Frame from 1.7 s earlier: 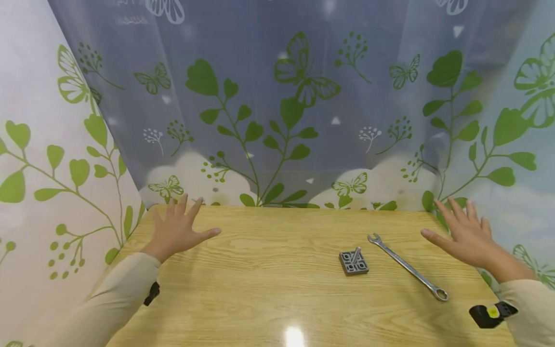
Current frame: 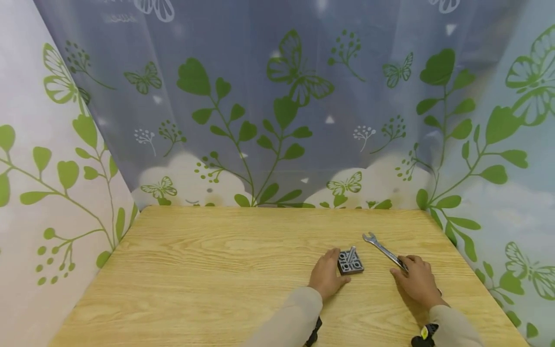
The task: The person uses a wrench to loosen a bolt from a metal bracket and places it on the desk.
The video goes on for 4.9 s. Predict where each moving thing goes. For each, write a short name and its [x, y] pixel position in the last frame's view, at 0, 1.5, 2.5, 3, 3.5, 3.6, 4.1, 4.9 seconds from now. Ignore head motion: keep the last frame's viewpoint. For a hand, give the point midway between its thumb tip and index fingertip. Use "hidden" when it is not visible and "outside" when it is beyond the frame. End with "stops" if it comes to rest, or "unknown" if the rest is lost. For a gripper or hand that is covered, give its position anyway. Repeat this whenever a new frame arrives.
silver combination wrench: [398, 261] [393, 261] [381, 256] [376, 258] [373, 261] [372, 262] [368, 260] [341, 259]
square gray metal bracket with bolt: [349, 262] [344, 253] [321, 231] [306, 236] [299, 238] [298, 239] [289, 239] [281, 242]
left hand: [341, 258] [338, 249] [311, 229] [301, 231] [300, 241] [298, 240] [291, 238] [283, 238]
right hand: [388, 258] [391, 260] [380, 255] [376, 257] [374, 261] [373, 262] [368, 260] [344, 259]

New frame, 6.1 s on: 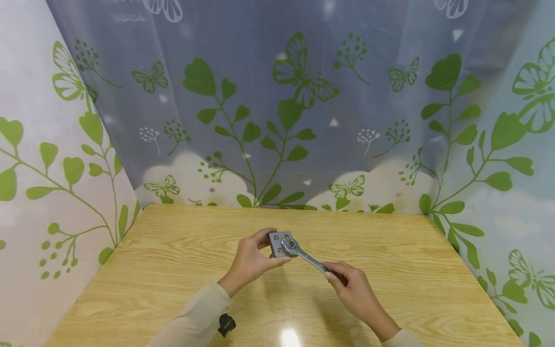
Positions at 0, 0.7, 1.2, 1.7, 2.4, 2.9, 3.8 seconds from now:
square gray metal bracket with bolt: [283, 245] [283, 247] [287, 249] [295, 256] [286, 241] stops
left hand: [284, 241] [285, 242] [287, 242] [298, 248] [285, 236] [287, 238] [291, 243]

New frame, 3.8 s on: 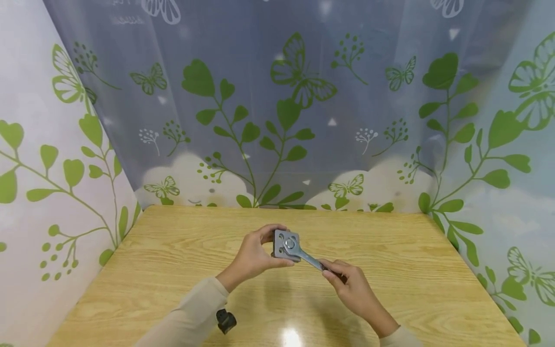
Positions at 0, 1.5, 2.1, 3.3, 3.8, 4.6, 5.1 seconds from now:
silver combination wrench: [317, 264] [329, 252] [309, 266] [309, 264] [311, 251] [319, 254] [329, 255]
square gray metal bracket with bolt: [286, 245] [281, 251] [280, 248] [282, 249] [283, 263] [285, 264] [280, 254]
left hand: [291, 242] [284, 246] [284, 242] [285, 245] [286, 256] [287, 260] [282, 248]
right hand: [317, 261] [330, 251] [310, 266] [310, 262] [309, 245] [322, 252] [332, 256]

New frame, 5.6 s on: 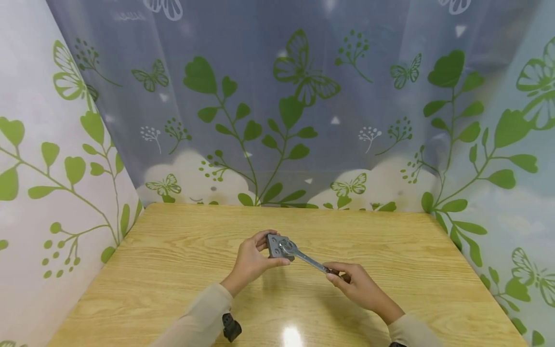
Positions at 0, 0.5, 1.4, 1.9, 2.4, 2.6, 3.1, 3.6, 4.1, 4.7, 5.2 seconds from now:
silver combination wrench: [318, 265] [310, 270] [302, 275] [303, 275] [312, 266] [315, 260] [316, 250] [319, 252] [334, 254] [316, 265] [310, 268]
square gray metal bracket with bolt: [280, 248] [278, 246] [279, 247] [280, 247] [280, 251] [283, 258] [290, 270] [290, 274] [281, 253] [281, 249] [280, 248]
left hand: [283, 242] [283, 241] [284, 242] [283, 243] [283, 246] [285, 252] [291, 263] [292, 267] [283, 247] stops
right hand: [322, 265] [312, 271] [303, 277] [305, 277] [315, 265] [316, 256] [316, 243] [320, 244] [336, 251] [319, 268] [312, 270]

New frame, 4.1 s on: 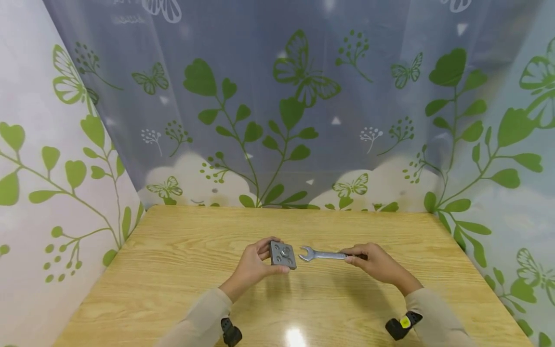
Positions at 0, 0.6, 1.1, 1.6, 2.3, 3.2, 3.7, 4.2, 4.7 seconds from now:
silver combination wrench: [336, 255] [318, 267] [312, 270] [314, 265] [314, 253] [323, 253] [330, 256] [311, 268] [306, 271]
square gray metal bracket with bolt: [283, 254] [282, 251] [282, 250] [283, 251] [286, 266] [290, 272] [280, 252] stops
left hand: [285, 249] [285, 245] [285, 245] [286, 245] [289, 260] [292, 267] [282, 247] stops
right hand: [338, 252] [321, 269] [314, 271] [317, 265] [316, 248] [328, 248] [333, 257] [314, 271] [308, 274]

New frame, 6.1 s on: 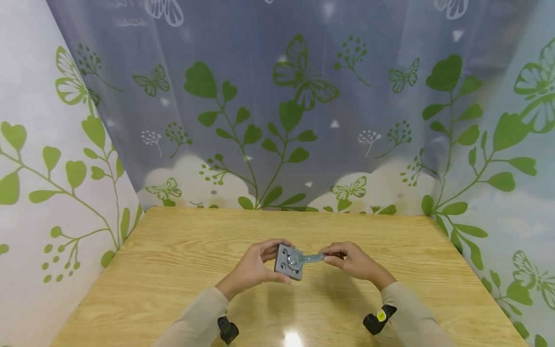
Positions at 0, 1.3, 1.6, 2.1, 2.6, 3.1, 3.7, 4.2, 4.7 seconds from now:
silver combination wrench: [317, 257] [330, 258] [329, 256] [311, 267] [306, 272] [304, 271] [311, 266] [314, 260] [312, 255]
square gray metal bracket with bolt: [289, 262] [292, 277] [282, 262] [277, 256] [276, 256] [277, 254] [283, 261] [290, 280] [294, 284]
left hand: [291, 257] [295, 272] [284, 256] [280, 249] [280, 249] [281, 248] [284, 255] [292, 272] [295, 276]
right hand: [319, 253] [330, 251] [329, 253] [315, 269] [310, 274] [306, 274] [313, 264] [314, 254] [313, 249]

